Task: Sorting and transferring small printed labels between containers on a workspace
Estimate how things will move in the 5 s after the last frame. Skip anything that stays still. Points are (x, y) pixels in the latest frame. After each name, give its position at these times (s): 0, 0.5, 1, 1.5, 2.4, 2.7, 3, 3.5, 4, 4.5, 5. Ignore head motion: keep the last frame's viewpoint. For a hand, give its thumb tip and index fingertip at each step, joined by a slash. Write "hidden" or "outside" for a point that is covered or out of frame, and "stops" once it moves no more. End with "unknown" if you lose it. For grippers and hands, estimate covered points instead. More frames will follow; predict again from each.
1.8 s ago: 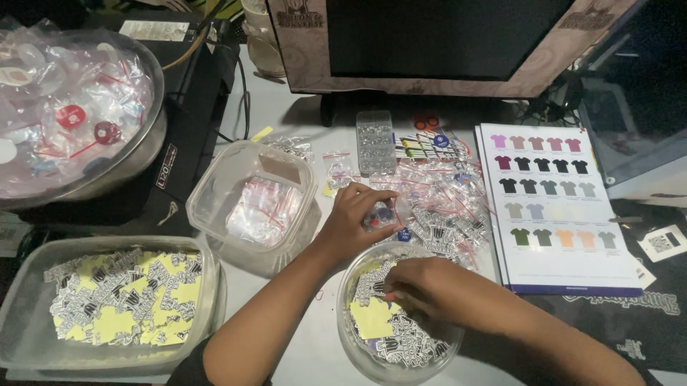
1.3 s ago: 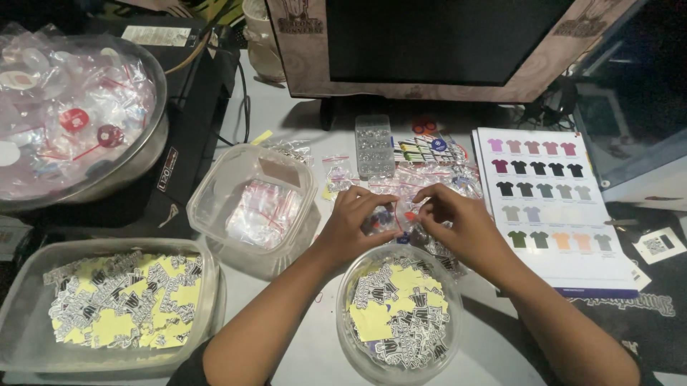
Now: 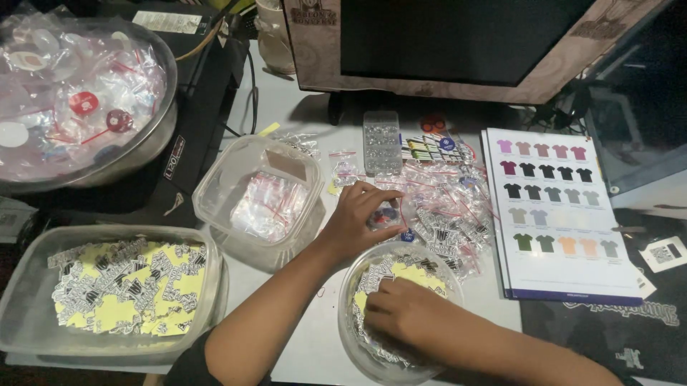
right hand: (366, 325)/(378, 326) (369, 329)/(378, 331) (426, 203)/(433, 193) (427, 209)/(425, 207) (379, 338)/(368, 319) (383, 329)/(372, 319) (384, 333)/(388, 325) (381, 322)/(374, 314) (372, 317)/(390, 322) (388, 315)/(387, 312) (373, 325)/(382, 322)

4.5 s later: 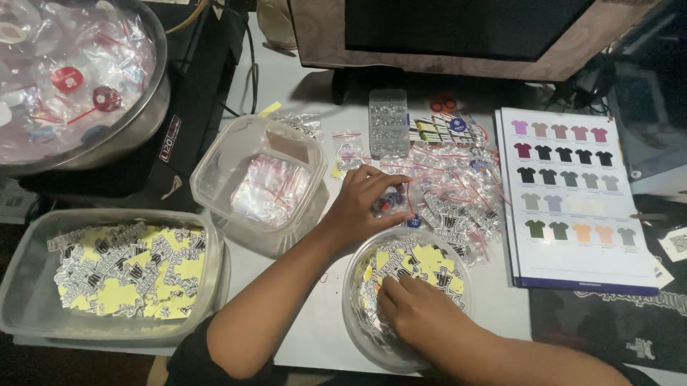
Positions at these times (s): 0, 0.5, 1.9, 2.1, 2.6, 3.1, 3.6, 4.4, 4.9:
small blue round sticker: hidden hidden hidden hidden hidden hidden (380, 277) (429, 196) hidden
right hand: (391, 303)/(391, 300) (375, 313)/(385, 310) (420, 201)/(420, 193) (426, 195)/(425, 187) (370, 313)/(377, 309) (365, 312)/(383, 314) (383, 277)/(378, 277) (433, 195)/(434, 178) (375, 310)/(373, 304)

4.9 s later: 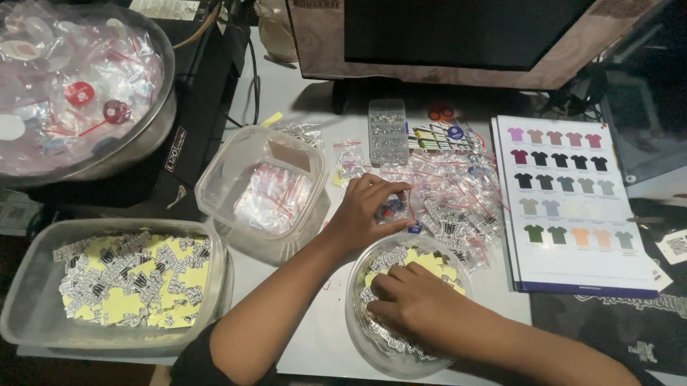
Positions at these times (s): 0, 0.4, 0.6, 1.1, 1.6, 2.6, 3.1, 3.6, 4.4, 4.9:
right hand: (379, 315)/(377, 309) (382, 326)/(380, 310) (379, 321)/(381, 313) (420, 229)/(418, 225) (425, 200)/(430, 189) (370, 318)/(366, 303) (372, 297)/(371, 297) (375, 283)/(372, 283) (424, 216)/(424, 216) (424, 213)/(426, 226)

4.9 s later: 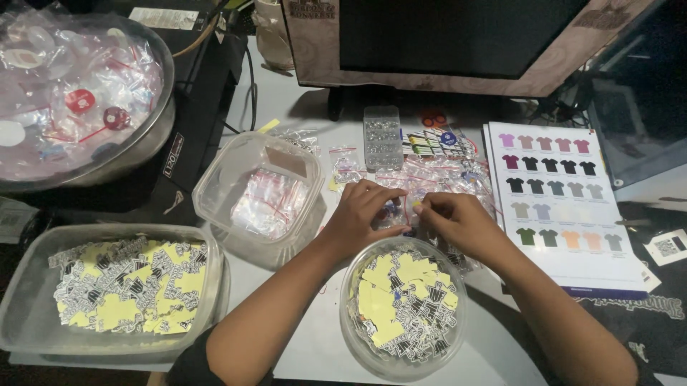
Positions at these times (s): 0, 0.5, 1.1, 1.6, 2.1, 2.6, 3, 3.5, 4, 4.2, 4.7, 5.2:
right hand: (418, 217)/(420, 229) (408, 268)/(408, 268) (374, 313)/(374, 296) (375, 311)/(360, 303) (368, 296)/(369, 293) (374, 297)/(369, 293) (424, 216)/(422, 205) (423, 207)/(415, 203) (375, 310)/(371, 302) (375, 310)/(375, 298) (372, 311)/(367, 297) (371, 300)/(377, 299)

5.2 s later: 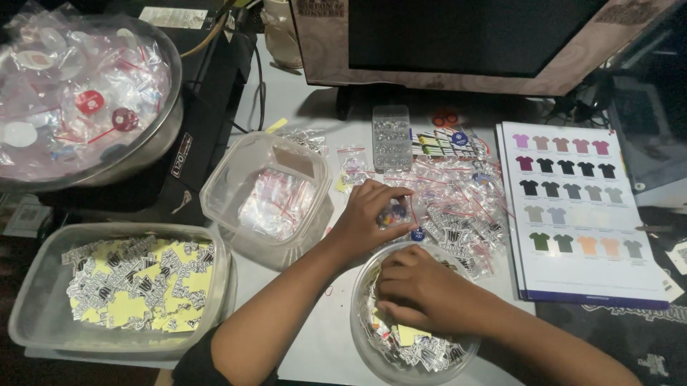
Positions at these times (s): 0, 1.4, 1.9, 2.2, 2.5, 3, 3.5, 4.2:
small orange sticker: hidden hidden (435, 203) (425, 211) (426, 216) hidden hidden hidden
right hand: (378, 306)/(384, 304) (376, 324)/(389, 321) (444, 209)/(445, 205) (434, 217)/(428, 206) (433, 221)/(424, 212) (432, 214)/(429, 211) (379, 328)/(385, 325) (378, 318)/(380, 324)

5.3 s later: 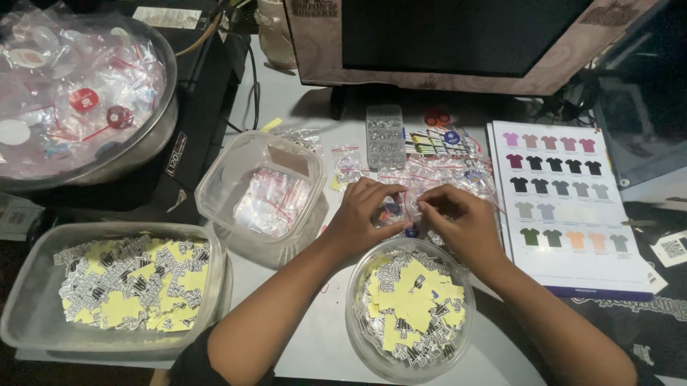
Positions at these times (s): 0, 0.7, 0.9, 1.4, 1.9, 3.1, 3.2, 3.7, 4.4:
small clear zip bag with red seal: (391, 210) (401, 216) (412, 207) (410, 206) (402, 202) (393, 209) (392, 209) (379, 195) (379, 197)
left hand: (406, 228)/(404, 191) (403, 210)/(418, 214) (407, 212)/(410, 201) (400, 208)/(395, 203) (391, 199)/(397, 186) (412, 227)/(408, 189) (412, 227)/(407, 187) (398, 204)/(392, 180) (399, 204)/(395, 182)
right hand: (416, 209)/(419, 201) (422, 208)/(422, 204) (442, 196)/(439, 193) (427, 207)/(428, 200) (457, 202)/(452, 201) (423, 216)/(410, 204) (423, 214)/(409, 203) (431, 226)/(426, 214) (435, 300)/(435, 304)

